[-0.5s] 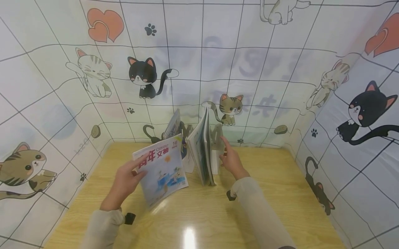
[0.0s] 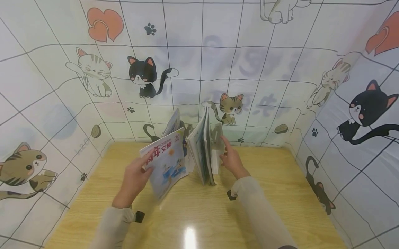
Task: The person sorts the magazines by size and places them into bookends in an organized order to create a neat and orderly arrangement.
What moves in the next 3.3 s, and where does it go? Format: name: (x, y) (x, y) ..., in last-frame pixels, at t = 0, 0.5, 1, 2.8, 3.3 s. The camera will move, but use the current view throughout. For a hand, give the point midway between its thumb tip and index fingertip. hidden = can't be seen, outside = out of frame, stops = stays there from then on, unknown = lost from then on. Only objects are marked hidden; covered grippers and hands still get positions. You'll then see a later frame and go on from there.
light blue magazine with red Chinese title: (166, 163) (170, 157) (173, 152) (176, 145) hidden
left hand: (156, 160) (160, 155) (163, 154) (170, 144) unknown

